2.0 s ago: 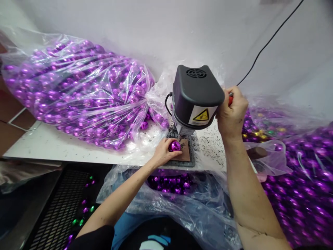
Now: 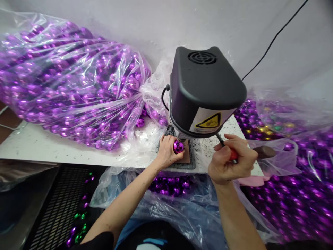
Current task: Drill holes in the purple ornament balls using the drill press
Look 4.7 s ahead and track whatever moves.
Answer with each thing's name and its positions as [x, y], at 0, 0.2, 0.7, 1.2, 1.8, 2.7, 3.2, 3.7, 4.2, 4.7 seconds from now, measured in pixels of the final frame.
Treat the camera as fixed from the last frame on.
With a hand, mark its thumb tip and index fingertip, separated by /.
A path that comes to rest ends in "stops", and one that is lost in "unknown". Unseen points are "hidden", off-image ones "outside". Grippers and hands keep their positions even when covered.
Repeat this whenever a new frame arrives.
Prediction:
drill press lever with red knob: [232, 154] [230, 156] [225, 157] [240, 149] [245, 97] stops
clear bag of purple balls: [73, 85] [73, 85] [73, 85] [73, 85] [73, 85] [80, 90] [80, 88] [77, 89] [79, 89] [76, 87]
left hand: [182, 150]/[179, 144] [182, 150]/[179, 143] [182, 150]/[178, 143] [182, 150]/[179, 143] [167, 192]/[161, 167] [77, 126]/[66, 121] [113, 93]/[110, 89] [135, 98]/[134, 97] [125, 140]/[132, 133] [150, 124]/[148, 117]
right hand: [219, 146]/[224, 143] [217, 147]/[221, 142] [217, 150]/[213, 148] [231, 137]/[225, 131] [229, 87]/[233, 98] [230, 86]/[231, 97] [230, 88]/[232, 100] [230, 85]/[228, 98] [228, 83]/[226, 98] [228, 83]/[229, 99]

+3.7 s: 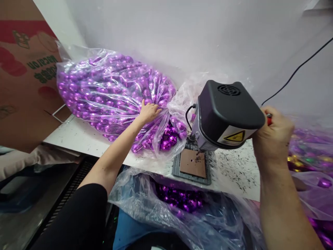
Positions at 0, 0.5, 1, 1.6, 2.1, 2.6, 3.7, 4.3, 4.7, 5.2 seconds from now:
drill press lever with red knob: [268, 120] [269, 120] [268, 119] [269, 120] [271, 119] [271, 119] [257, 165] [246, 167] [242, 165] [273, 128]
purple ornament ball: hidden hidden hidden [178, 158] [189, 158] [193, 157] stops
left hand: [161, 109]/[160, 108] [147, 143]/[153, 139] [170, 133]/[168, 127] [177, 152]/[183, 157] [194, 165]/[192, 151] [195, 162]/[194, 150] [199, 161]/[196, 153] stops
right hand: [253, 109]/[250, 120] [251, 107]/[249, 119] [251, 108]/[252, 120] [254, 106]/[255, 120] [256, 104]/[255, 119] [258, 104]/[254, 118] [247, 159]/[246, 154] [241, 164]/[234, 159] [242, 167]/[238, 158] [263, 115]/[252, 131]

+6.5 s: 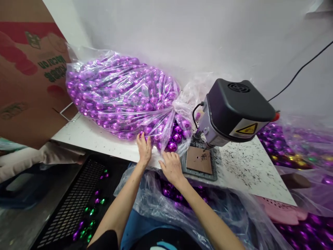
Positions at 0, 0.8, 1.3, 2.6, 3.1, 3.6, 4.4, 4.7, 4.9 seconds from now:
clear bag of purple balls: [124, 96] [123, 97] [123, 96] [146, 94] stops
purple ornament ball: hidden hidden hidden hidden hidden [182, 156] [197, 168] [191, 155] [198, 155]
left hand: [147, 137]/[143, 132] [147, 134]/[151, 136] [150, 137]/[156, 127] unknown
right hand: [161, 158]/[161, 152] [164, 156]/[166, 144] [173, 150]/[172, 138] [157, 168]/[157, 156] unknown

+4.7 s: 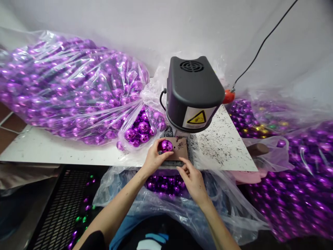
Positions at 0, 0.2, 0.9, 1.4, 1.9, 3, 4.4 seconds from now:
drill press lever with red knob: [228, 97] [228, 97] [228, 97] [233, 98] [228, 145] [222, 149] [231, 96]
purple ornament ball: [166, 147] [173, 146] [177, 145] [177, 145] [177, 145] [177, 145] hidden
left hand: [174, 152]/[167, 139] [179, 150]/[174, 139] [182, 148]/[178, 141] [182, 148]/[178, 139] [181, 147]/[178, 138] [181, 148]/[178, 140] [133, 134]/[130, 126]
right hand: [178, 166]/[177, 158] [182, 172]/[179, 168] [253, 106]/[254, 91] [223, 78]/[228, 101] [215, 135]/[213, 135] [214, 141]/[211, 135] [214, 90]/[219, 97]

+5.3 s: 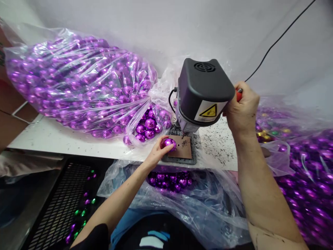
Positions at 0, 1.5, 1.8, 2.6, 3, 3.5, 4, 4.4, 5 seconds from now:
drill press lever with red knob: [239, 95] [237, 131] [227, 145] [213, 148] [240, 97] [239, 97] stops
purple ornament ball: [170, 144] [181, 143] [181, 143] [181, 143] [181, 143] hidden hidden hidden hidden
purple ornament ball: hidden hidden hidden hidden hidden hidden [153, 130] [167, 145] [179, 143]
left hand: [173, 144]/[170, 137] [185, 145]/[181, 140] [185, 146]/[182, 139] [185, 145]/[181, 138] [185, 146]/[182, 137] [168, 157]/[166, 145] [154, 130]/[156, 125] [172, 145]/[171, 139] [183, 148]/[179, 136]
right hand: [225, 83]/[229, 98] [227, 123]/[224, 127] [218, 137]/[216, 133] [209, 143]/[208, 137] [231, 85]/[231, 100] [225, 87]/[229, 98] [226, 86]/[228, 97] stops

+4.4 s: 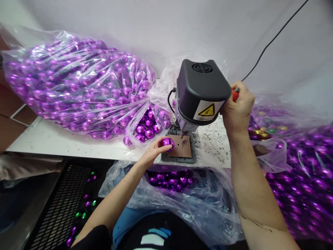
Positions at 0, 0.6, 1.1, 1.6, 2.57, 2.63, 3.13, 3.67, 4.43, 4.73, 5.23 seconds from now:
drill press lever with red knob: [235, 94] [235, 94] [235, 94] [235, 93] [240, 112] [239, 118] [229, 139] [232, 122] [238, 96] stops
purple ornament ball: [168, 144] [179, 142] [180, 142] [179, 141] [182, 142] [182, 142] [182, 143] [182, 143] [180, 144] hidden hidden
left hand: [172, 145]/[171, 138] [183, 147]/[179, 135] [184, 147]/[180, 136] [184, 146]/[180, 135] [185, 145]/[182, 139] [185, 145]/[182, 138] [185, 144]/[182, 138] [185, 145]/[183, 140] [185, 148]/[181, 139] [185, 181]/[180, 158] [150, 135]/[154, 130]
right hand: [224, 84]/[227, 96] [222, 83]/[225, 97] [224, 84]/[226, 96] [224, 83]/[226, 97] [230, 99]/[227, 111] [228, 108]/[226, 116] [218, 133]/[217, 129] unknown

